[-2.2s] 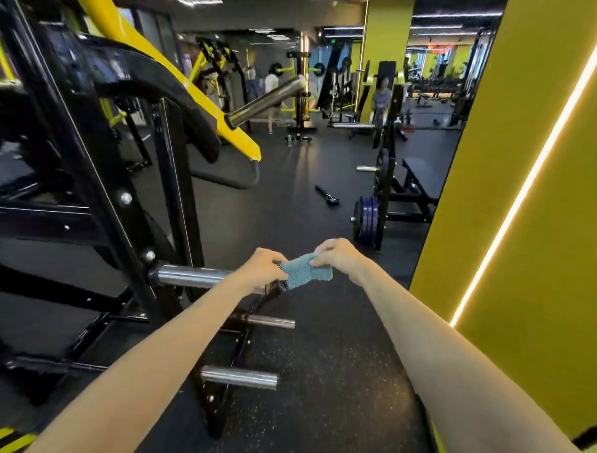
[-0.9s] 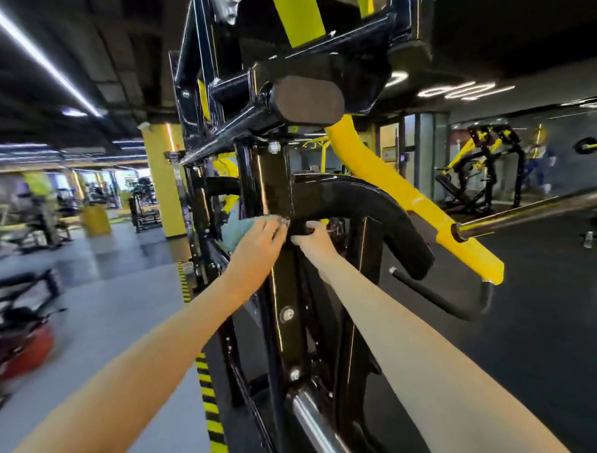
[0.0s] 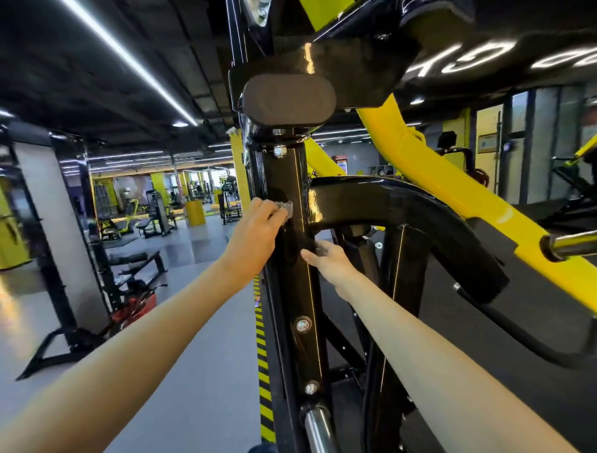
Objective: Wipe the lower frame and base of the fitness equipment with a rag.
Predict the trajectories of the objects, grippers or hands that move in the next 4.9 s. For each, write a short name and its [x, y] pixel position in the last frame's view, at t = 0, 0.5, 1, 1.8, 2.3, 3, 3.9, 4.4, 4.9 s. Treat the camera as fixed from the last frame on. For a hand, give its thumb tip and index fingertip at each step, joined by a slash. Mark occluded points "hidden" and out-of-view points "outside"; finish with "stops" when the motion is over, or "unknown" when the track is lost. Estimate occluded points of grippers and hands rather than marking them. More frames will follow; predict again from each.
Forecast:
teal rag with grey mesh side: [283, 209] [296, 260] [288, 211] [285, 178] [288, 204] hidden [300, 259] [286, 314] [293, 195]
left hand: [269, 234]/[282, 217] [276, 286]/[295, 267] [275, 230]/[286, 201] [296, 209]/[299, 177] [293, 237]/[291, 203] [331, 325]/[326, 307] [260, 280]/[266, 280] [254, 309]/[255, 300] [270, 256]/[254, 243]
right hand: [301, 252]/[301, 245] [302, 253]/[301, 245] [303, 254]/[300, 243] [305, 259]/[300, 248] [339, 290]/[327, 279] [348, 301]/[340, 299] [311, 252]/[321, 234] [288, 317]/[288, 308] [304, 202]/[298, 184]

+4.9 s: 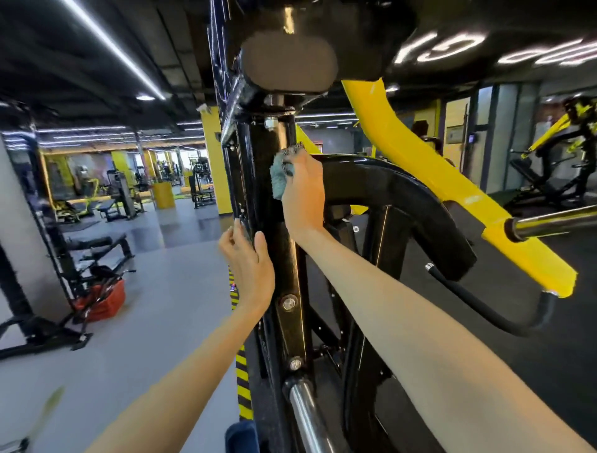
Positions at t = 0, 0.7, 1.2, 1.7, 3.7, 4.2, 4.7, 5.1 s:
teal rag with grey mesh side: [283, 170] [282, 208] [302, 278] [284, 302] [314, 409] outside outside outside
left hand: [258, 232]/[240, 219] [249, 236]/[234, 229] [256, 314]/[245, 303] [257, 342]/[251, 334] unknown
right hand: [293, 177]/[288, 159] [282, 220]/[275, 201] [312, 278]/[308, 270] [288, 304]/[281, 303] [316, 412]/[315, 408] outside outside outside

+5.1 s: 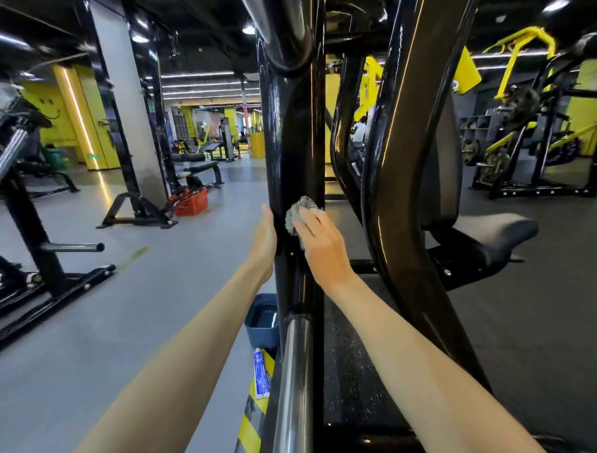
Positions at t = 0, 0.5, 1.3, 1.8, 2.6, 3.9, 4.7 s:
teal rag with grey mesh side: [299, 213] [295, 235] [295, 181] [275, 122] [302, 112] [290, 261] [285, 247]
left hand: [269, 208]/[294, 214] [261, 207]/[287, 216] [264, 207]/[291, 212] [257, 171]/[282, 179] [272, 167]/[289, 170] [258, 245]/[272, 247] [264, 248]/[289, 257]
right hand: [303, 226]/[297, 213] [296, 242]/[291, 239] [297, 196]/[292, 186] [279, 151]/[272, 109] [309, 101]/[328, 82] [289, 274]/[285, 261] [285, 256]/[282, 251]

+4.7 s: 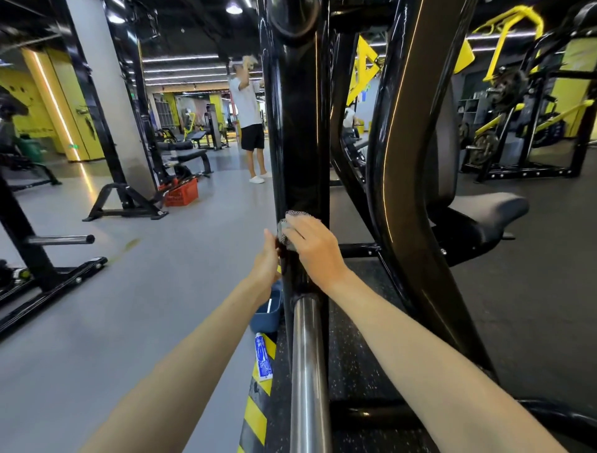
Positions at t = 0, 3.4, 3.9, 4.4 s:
teal rag with grey mesh side: [290, 227] hidden hidden [310, 356]

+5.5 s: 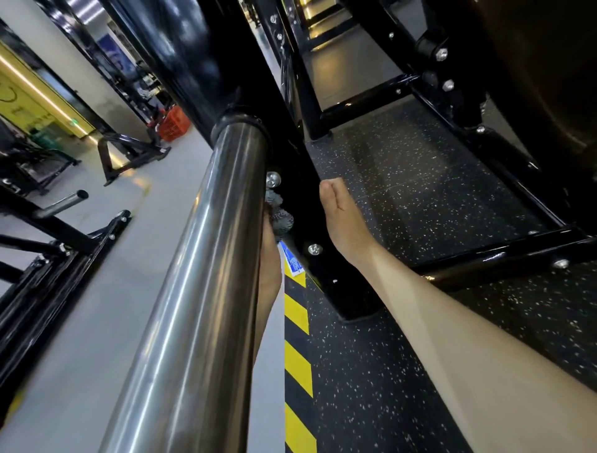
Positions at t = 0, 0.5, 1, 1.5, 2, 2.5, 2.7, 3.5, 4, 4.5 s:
teal rag with grey mesh side: [277, 212] [306, 215] [333, 261] [335, 290] [341, 291] [332, 286] [331, 291] [335, 289] [351, 299] [348, 289]
left hand: [262, 210]/[269, 198] [300, 214]/[293, 203] [345, 275]/[350, 264] [336, 304]/[339, 298] [333, 298]/[342, 290] [323, 285]/[338, 279] [316, 289]/[334, 283] [319, 293]/[338, 280] [351, 308]/[364, 292] [343, 293]/[352, 282]
right hand: [322, 181]/[316, 196] [354, 183]/[339, 187] [365, 228]/[353, 231] [375, 257]/[359, 242] [365, 266]/[346, 246] [357, 271]/[348, 248] [369, 269]/[355, 241] [375, 269]/[360, 240] [385, 273]/[376, 257] [376, 271]/[359, 262]

